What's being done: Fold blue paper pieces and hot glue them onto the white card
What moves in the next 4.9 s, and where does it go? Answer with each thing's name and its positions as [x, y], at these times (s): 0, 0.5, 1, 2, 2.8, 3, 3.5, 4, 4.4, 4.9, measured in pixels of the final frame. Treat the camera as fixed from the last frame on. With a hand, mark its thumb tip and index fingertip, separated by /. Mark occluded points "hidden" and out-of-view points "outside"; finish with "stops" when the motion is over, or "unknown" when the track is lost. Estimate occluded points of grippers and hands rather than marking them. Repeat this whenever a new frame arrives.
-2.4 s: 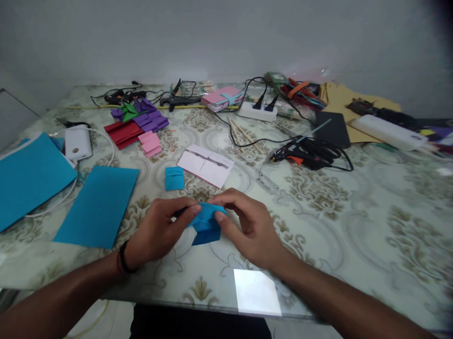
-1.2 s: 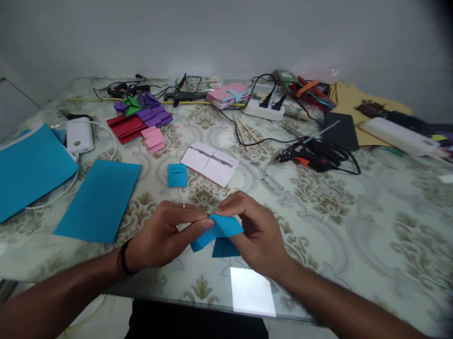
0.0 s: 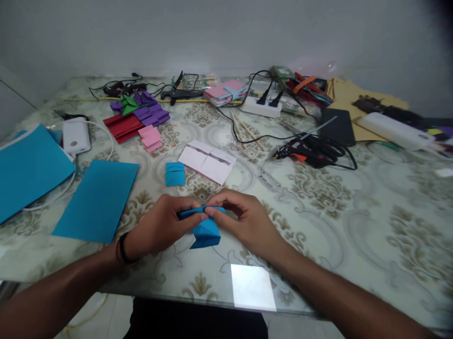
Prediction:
partly folded blue paper: [206, 225] [204, 225] [201, 209] [205, 209] [207, 211] [206, 217] [204, 213] [203, 210] [198, 205] [198, 212]
left hand: [206, 214]/[197, 225] [207, 213]/[195, 225] [200, 200]/[195, 204] [199, 196]/[197, 206] [200, 202]/[198, 206] [202, 206]/[199, 213] [197, 197]/[196, 208] [200, 208]/[197, 209] [200, 204]/[192, 203] [201, 213]/[197, 192]
right hand: [206, 209]/[206, 209] [208, 206]/[208, 210] [214, 195]/[218, 203] [210, 201]/[215, 208] [210, 200]/[213, 208] [207, 206]/[209, 212] [212, 199]/[212, 209] [208, 204]/[215, 214] [210, 202]/[217, 213] [214, 225]/[207, 226]

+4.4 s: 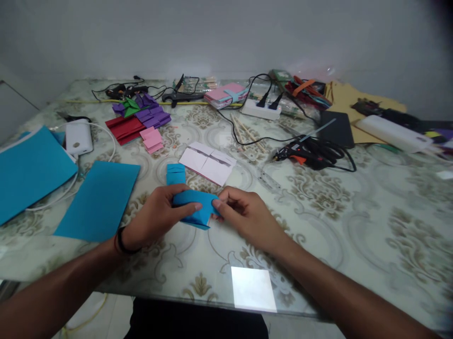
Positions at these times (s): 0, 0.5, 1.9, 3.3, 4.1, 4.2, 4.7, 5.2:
partly folded blue paper: [199, 206] [198, 213] [200, 217] [201, 234] [206, 240] [206, 241] [202, 217] [203, 196]
left hand: [201, 205]/[192, 204] [202, 214]/[198, 193] [204, 212]/[203, 201] [205, 215]/[199, 221] [206, 217]/[203, 228] [205, 216]/[202, 227] [200, 205]/[196, 199] [196, 193]/[194, 188]
right hand: [211, 203]/[217, 214] [214, 225]/[207, 227] [207, 206]/[215, 219] [203, 218]/[209, 225] [207, 226]/[213, 222] [209, 227]/[214, 222] [222, 191]/[219, 189] [202, 224]/[188, 212]

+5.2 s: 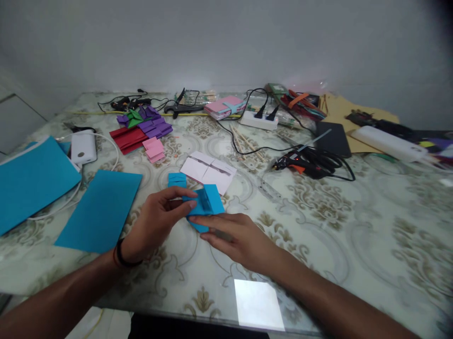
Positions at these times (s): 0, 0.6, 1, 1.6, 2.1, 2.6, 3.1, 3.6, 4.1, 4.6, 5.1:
partly folded blue paper: [205, 205] [206, 208] [205, 210] [202, 207] [197, 216] [198, 223] [198, 220] [198, 219] [195, 216] [201, 231] [194, 220]
left hand: [198, 203]/[196, 197] [205, 221]/[202, 207] [209, 220]/[213, 212] [207, 215]/[208, 215] [211, 221]/[206, 229] [212, 226]/[204, 243] [207, 222]/[200, 238] [210, 221]/[204, 236] [205, 216]/[200, 232] [204, 234]/[201, 250] [202, 219]/[197, 240]
right hand: [204, 234]/[190, 222] [205, 229]/[213, 223] [206, 221]/[219, 204] [207, 218]/[216, 228] [210, 217]/[215, 232] [212, 220]/[217, 235] [211, 216]/[219, 238] [207, 222]/[217, 240] [213, 219]/[219, 241] [216, 229]/[224, 236] [217, 229]/[221, 233]

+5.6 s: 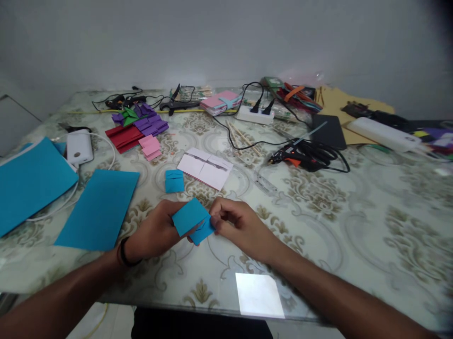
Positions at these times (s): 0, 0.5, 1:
right hand: [210, 221]/[215, 227] [205, 217]/[213, 226] [201, 223]/[209, 228]

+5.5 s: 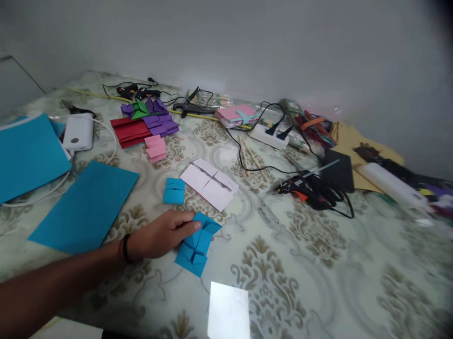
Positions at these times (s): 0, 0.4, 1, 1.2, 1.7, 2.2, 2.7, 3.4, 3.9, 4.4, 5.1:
partly folded blue paper: [197, 242] [198, 247] [205, 254] [208, 244] [206, 224] [206, 226] [204, 226] [204, 232] [204, 231] [205, 229] [204, 235]
left hand: [200, 224]/[179, 231] [202, 232]/[209, 225] [206, 244]/[213, 221] [208, 266]/[212, 215] [205, 239]/[208, 217] [203, 235]/[198, 227] [202, 237]/[199, 227] [200, 239]/[198, 239] [199, 243]/[201, 233] [198, 237]/[196, 237] [200, 240]/[194, 243]

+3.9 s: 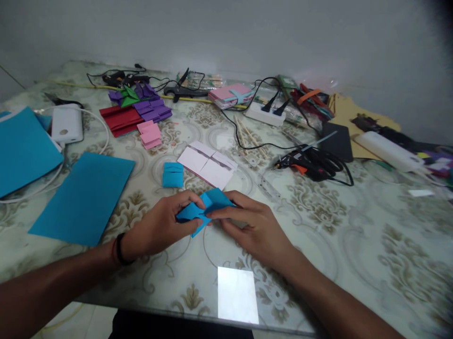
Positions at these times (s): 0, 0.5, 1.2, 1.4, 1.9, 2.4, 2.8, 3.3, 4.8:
partly folded blue paper: [205, 209] [206, 207] [206, 212] [208, 212] [207, 215] [206, 219] [207, 218] [204, 217] [203, 220]
left hand: [202, 221]/[203, 211] [200, 215]/[198, 216] [203, 217]/[196, 222] [200, 215]/[184, 220] [204, 216]/[199, 228] [206, 212]/[209, 228] [213, 227]/[215, 229] [208, 226]/[205, 235] [208, 217]/[209, 225]
right hand: [222, 216]/[207, 219] [222, 216]/[207, 219] [218, 226]/[210, 218] [214, 218]/[228, 194] [208, 216]/[213, 220] [209, 210]/[219, 222] [211, 209]/[220, 220] [208, 210]/[219, 221] [209, 212]/[222, 220]

